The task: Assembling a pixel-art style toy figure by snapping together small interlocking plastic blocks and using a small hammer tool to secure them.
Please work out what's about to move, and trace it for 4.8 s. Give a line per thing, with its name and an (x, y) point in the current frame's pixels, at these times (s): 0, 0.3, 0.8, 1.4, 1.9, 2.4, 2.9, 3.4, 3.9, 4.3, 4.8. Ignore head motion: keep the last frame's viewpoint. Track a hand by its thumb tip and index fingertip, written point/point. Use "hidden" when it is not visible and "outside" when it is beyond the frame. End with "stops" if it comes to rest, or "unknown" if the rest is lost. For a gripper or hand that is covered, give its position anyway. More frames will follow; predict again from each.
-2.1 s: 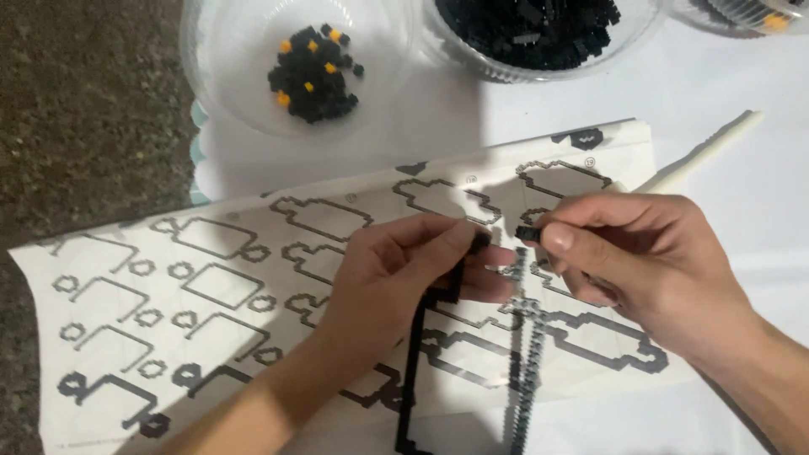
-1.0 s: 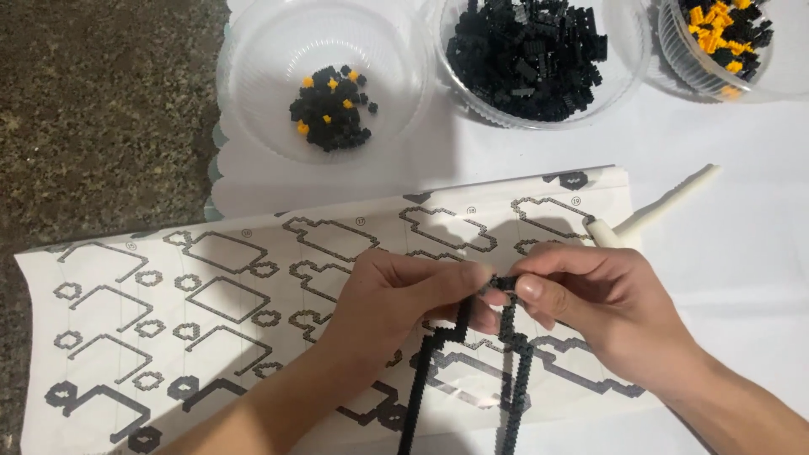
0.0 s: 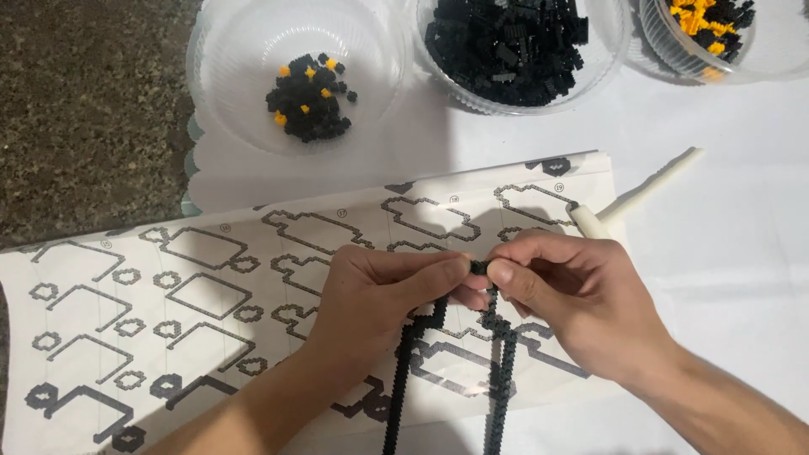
black block outline frame: (453, 367) (445, 366) (439, 366) (441, 369) (447, 369) (460, 368) (463, 370) (465, 372) (452, 372) (383, 327) (383, 331)
small white plastic hammer: (635, 197) (635, 197) (635, 197) (635, 197) (635, 197) (635, 197) (635, 197) (635, 197) (635, 197) (639, 199) (633, 266)
left hand: (463, 267)/(478, 268) (461, 261)/(480, 265) (456, 260)/(470, 268) (462, 271)/(466, 269) (463, 273)/(471, 272) (460, 261)/(483, 273) (458, 264)/(479, 277) (463, 264)/(486, 279) (455, 324)/(451, 338) (440, 294)/(431, 250) (416, 272)/(446, 220)
right hand: (496, 267)/(484, 279) (492, 269)/(479, 279) (492, 270)/(480, 275) (482, 269)/(465, 290) (485, 276)/(473, 281) (498, 271)/(484, 281) (492, 272)/(483, 285) (491, 272)/(481, 283) (554, 238)/(538, 246) (678, 178)/(667, 158) (708, 295)/(695, 293)

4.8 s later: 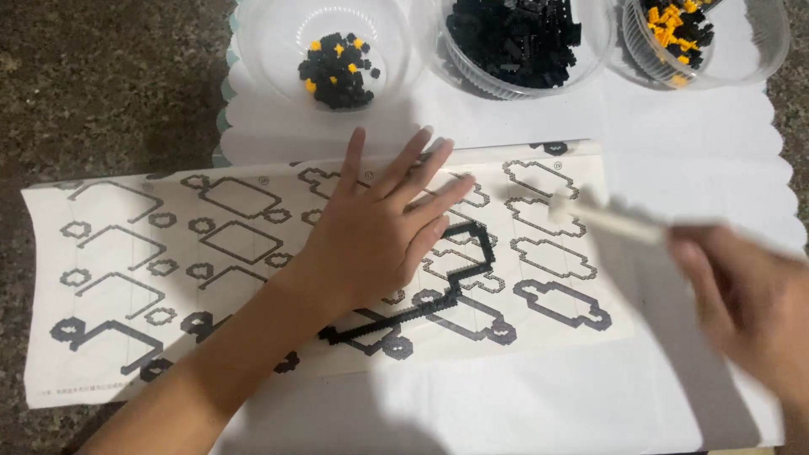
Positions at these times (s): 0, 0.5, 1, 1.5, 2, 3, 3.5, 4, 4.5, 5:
black block outline frame: (402, 278) (402, 278) (402, 278) (402, 278) (402, 278) (402, 278) (412, 286) (434, 324) (485, 342) (509, 342)
small white plastic hammer: (622, 224) (568, 237) (513, 251) (503, 260) (550, 265) (545, 277) (543, 111) stops
left hand: (444, 220)/(473, 175) (448, 225)/(467, 186) (449, 221)/(448, 154) (422, 194)/(449, 146) (449, 233)/(456, 170) (449, 231)/(461, 169) (457, 249)/(455, 216) (457, 282)/(453, 257) (497, 289)/(514, 282) (537, 303)/(535, 290)
right hand: (678, 251)/(669, 252) (629, 273)/(630, 279) (563, 282)/(571, 287) (562, 290)/(569, 298) (589, 304)/(602, 307) (595, 325)/(601, 333) (580, 119)/(571, 124) (552, 124)/(561, 134) (546, 120)/(559, 131) (547, 121)/(568, 135)

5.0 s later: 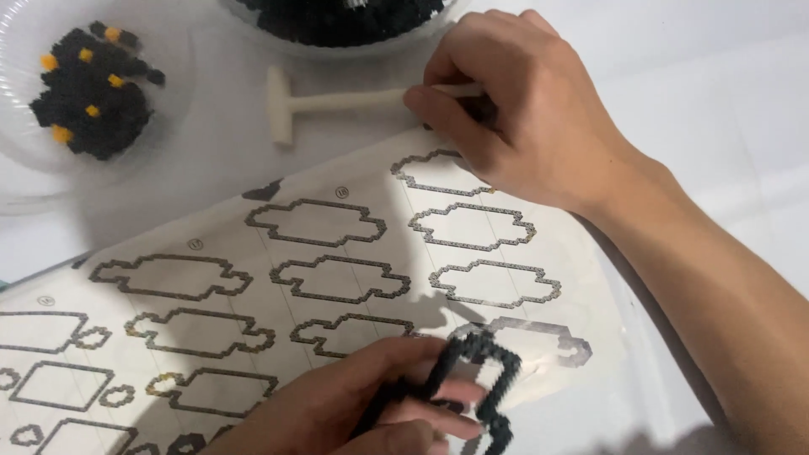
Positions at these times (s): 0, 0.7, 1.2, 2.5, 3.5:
black block outline frame: (442, 417) (459, 446) (452, 446) (426, 447) (357, 296)
left hand: (440, 419)/(449, 372) outside/(439, 413) outside/(442, 411) (416, 412)/(451, 387) (504, 406)/(499, 287)
right hand: (421, 88)/(459, 103) (419, 90)/(459, 108) (419, 93)/(440, 94) (415, 89)/(439, 106) (417, 96)/(450, 105)

